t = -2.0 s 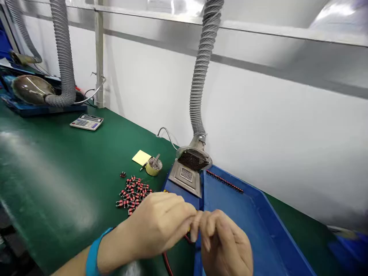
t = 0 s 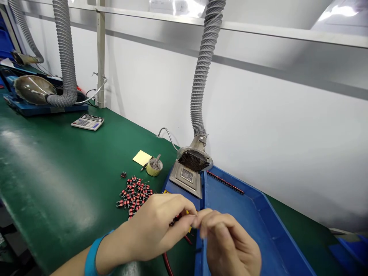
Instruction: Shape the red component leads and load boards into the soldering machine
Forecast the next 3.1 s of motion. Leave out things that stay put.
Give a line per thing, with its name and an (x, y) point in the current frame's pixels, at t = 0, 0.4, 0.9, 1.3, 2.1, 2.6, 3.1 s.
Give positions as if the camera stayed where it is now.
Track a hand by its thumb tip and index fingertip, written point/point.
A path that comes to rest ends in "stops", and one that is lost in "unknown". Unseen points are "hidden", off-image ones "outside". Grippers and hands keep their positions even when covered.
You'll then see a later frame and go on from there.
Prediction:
small bunch of red and black components: (176, 219) (176, 219) (177, 219) (178, 219) (184, 201) (171, 203) (175, 204)
left hand: (191, 213)/(195, 224) (195, 218)/(194, 231) (195, 216)/(198, 227) (194, 218)/(198, 228) (197, 213)/(198, 182) (179, 181)/(179, 189) (184, 190)/(183, 196)
right hand: (211, 219)/(204, 232) (215, 213)/(207, 247) (203, 217)/(197, 224) (198, 223)/(202, 221) (193, 205)/(190, 196) (177, 207)/(177, 199) (179, 203)/(179, 198)

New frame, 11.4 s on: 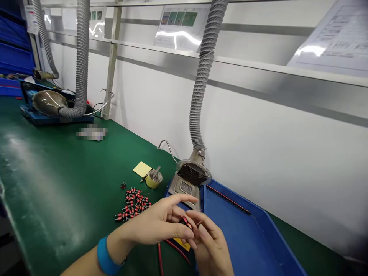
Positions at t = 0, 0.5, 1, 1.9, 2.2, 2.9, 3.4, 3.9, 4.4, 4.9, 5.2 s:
small bunch of red and black components: (187, 223) (184, 225) (181, 221) (173, 219) (173, 222) (174, 230) (174, 232) stops
left hand: (196, 236)/(199, 203) (197, 244)/(198, 205) (189, 231)/(202, 216) (185, 220)/(189, 229) (189, 227)/(190, 236) (190, 223)/(193, 233) (193, 226)/(193, 234) (193, 227)/(194, 237) (193, 230)/(195, 238) stops
right hand: (199, 220)/(192, 214) (205, 225)/(194, 221) (198, 220)/(191, 230) (196, 228)/(197, 224) (203, 225)/(197, 246) (200, 232)/(198, 230) (198, 234)/(196, 234) (199, 233)/(198, 236) (198, 233)/(196, 238) (199, 233)/(195, 237) (207, 232)/(201, 249)

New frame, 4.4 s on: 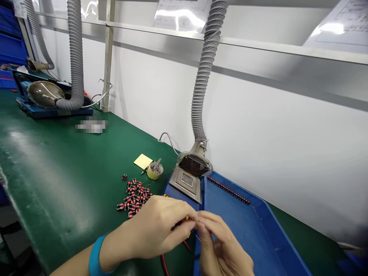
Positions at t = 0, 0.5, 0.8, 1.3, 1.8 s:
small bunch of red and black components: (178, 223) (178, 223) (176, 222) (175, 211) (182, 203)
left hand: (194, 220)/(196, 227) (193, 218)/(195, 227) (193, 219)/(196, 229) (191, 217)/(193, 220) (195, 212)/(199, 200)
right hand: (199, 222)/(197, 227) (199, 223)/(196, 226) (208, 222)/(202, 238) (222, 220)/(220, 228) (187, 210)/(185, 200)

